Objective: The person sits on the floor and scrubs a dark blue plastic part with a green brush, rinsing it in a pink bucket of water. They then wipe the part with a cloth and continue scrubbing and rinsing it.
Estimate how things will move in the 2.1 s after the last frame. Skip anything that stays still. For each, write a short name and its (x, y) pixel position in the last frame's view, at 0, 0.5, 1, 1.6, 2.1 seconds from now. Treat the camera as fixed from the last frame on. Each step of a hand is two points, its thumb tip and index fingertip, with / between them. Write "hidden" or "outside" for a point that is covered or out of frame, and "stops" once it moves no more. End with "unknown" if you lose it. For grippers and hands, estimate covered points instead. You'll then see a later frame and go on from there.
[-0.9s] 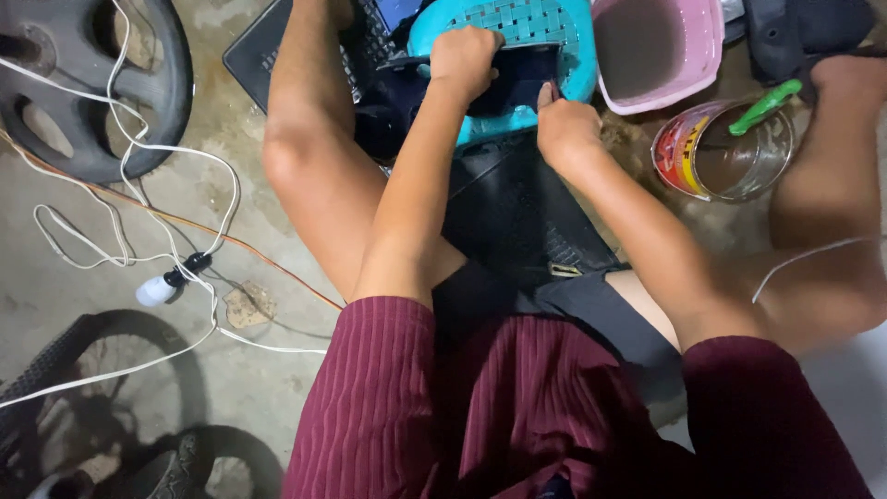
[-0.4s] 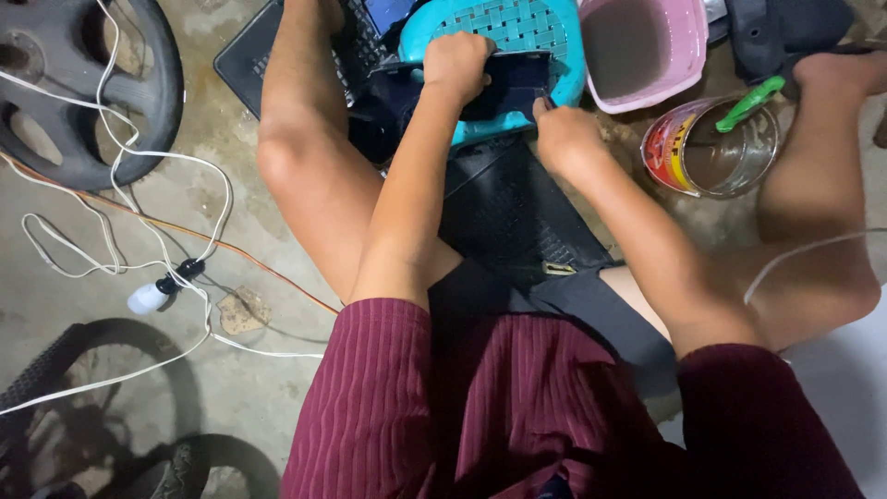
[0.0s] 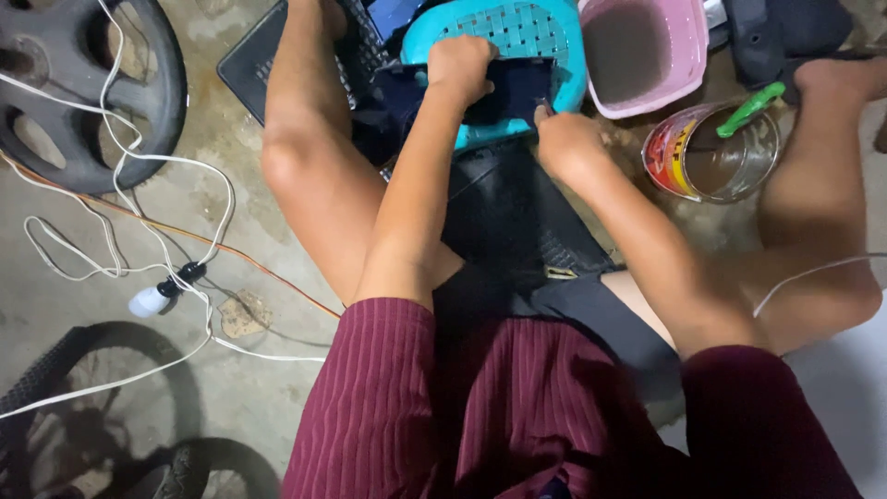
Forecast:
right hand: (563, 140)/(541, 106) (569, 125)/(541, 95) (562, 169)/(543, 121) (508, 170)/(533, 106) (512, 157)/(528, 102)

